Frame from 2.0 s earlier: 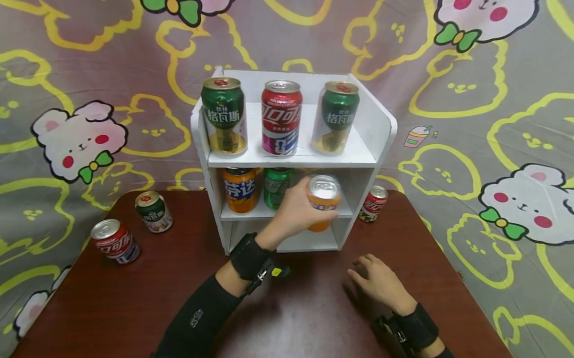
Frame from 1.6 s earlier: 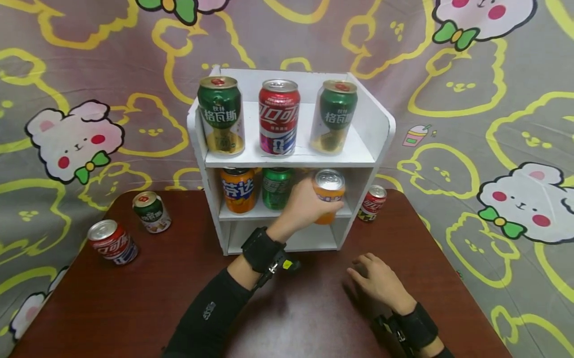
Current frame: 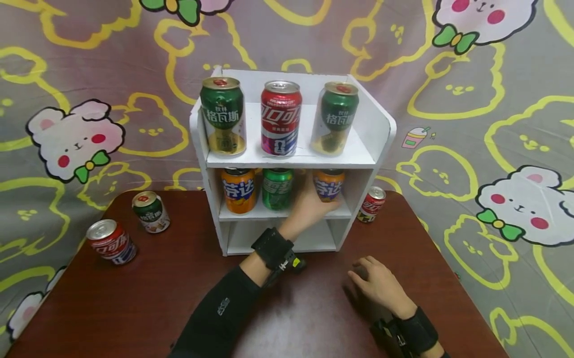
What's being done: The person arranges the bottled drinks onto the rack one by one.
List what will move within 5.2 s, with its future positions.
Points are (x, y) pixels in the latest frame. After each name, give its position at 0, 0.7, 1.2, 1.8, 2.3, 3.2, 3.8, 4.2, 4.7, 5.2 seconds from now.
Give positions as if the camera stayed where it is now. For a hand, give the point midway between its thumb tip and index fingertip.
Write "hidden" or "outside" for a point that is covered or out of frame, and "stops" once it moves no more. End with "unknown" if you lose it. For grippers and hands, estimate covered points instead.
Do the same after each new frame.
left hand: (329, 182) (326, 190) (327, 188) (327, 189) (325, 189) (325, 187) (315, 217) (299, 258) (258, 276) (223, 273)
right hand: (350, 271) (352, 270) (353, 271) (353, 271) (356, 272) (358, 273) (357, 273) (358, 271) (366, 259) (378, 233)

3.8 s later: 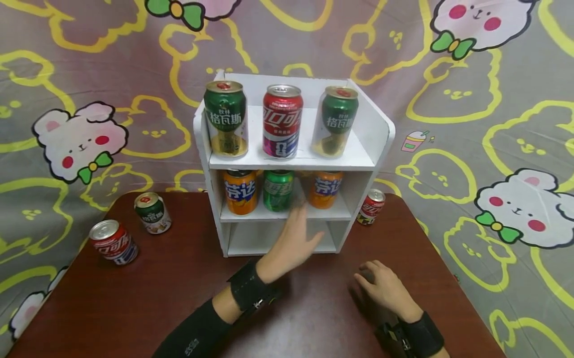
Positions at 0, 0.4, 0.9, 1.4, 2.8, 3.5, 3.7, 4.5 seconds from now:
left hand: (315, 218) (299, 259) (258, 276) (224, 274) (205, 253) stops
right hand: (357, 274) (357, 272) (365, 261) (378, 235) (373, 193) (373, 198) (372, 199) (375, 205)

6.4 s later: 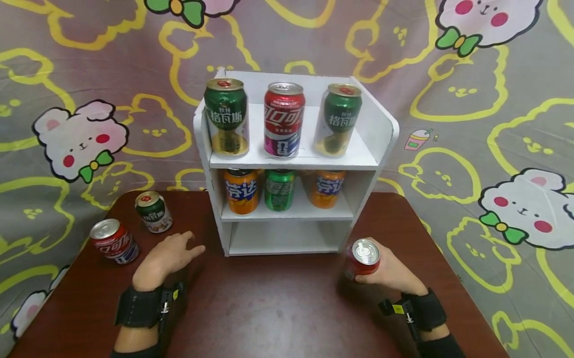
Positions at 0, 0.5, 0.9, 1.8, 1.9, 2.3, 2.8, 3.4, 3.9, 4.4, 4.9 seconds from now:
small red Coca-Cola can: (362, 260) (333, 257) (315, 252) (290, 240) (289, 240) (285, 239) (278, 238) (272, 237) (264, 237) (257, 235) (251, 234)
right hand: (356, 261) (328, 260) (310, 254) (283, 246) (281, 247) (278, 238) (271, 237) (264, 234) (256, 234) (249, 231) (244, 232)

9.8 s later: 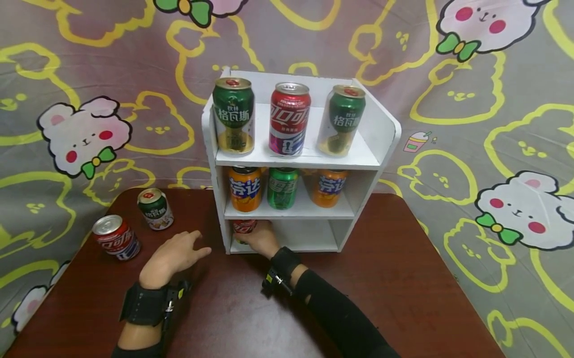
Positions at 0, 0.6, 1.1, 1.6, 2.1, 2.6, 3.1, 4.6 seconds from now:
left hand: (206, 245) (206, 245) (207, 246) (208, 245) (207, 246) (207, 246) (206, 245) (146, 207)
right hand: (240, 225) (242, 225) (238, 228) (238, 226) (238, 226) (243, 227) (269, 249) (322, 272)

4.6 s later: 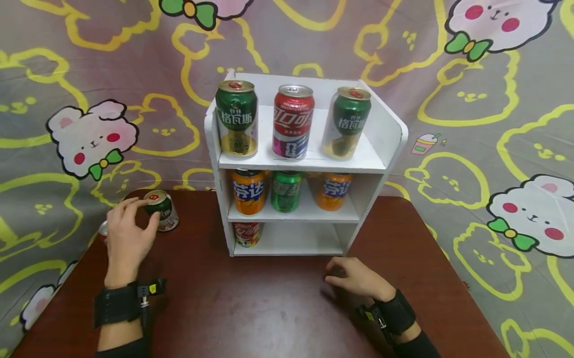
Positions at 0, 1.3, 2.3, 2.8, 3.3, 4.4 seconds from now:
red and blue Coca-Cola can: (109, 236) (123, 239) (129, 252) (158, 262) (197, 262) (280, 251)
left hand: (151, 209) (116, 231) (125, 240) (159, 249) (202, 252) (284, 249)
right hand: (326, 276) (344, 294) (362, 281) (360, 279) (360, 278) (363, 276)

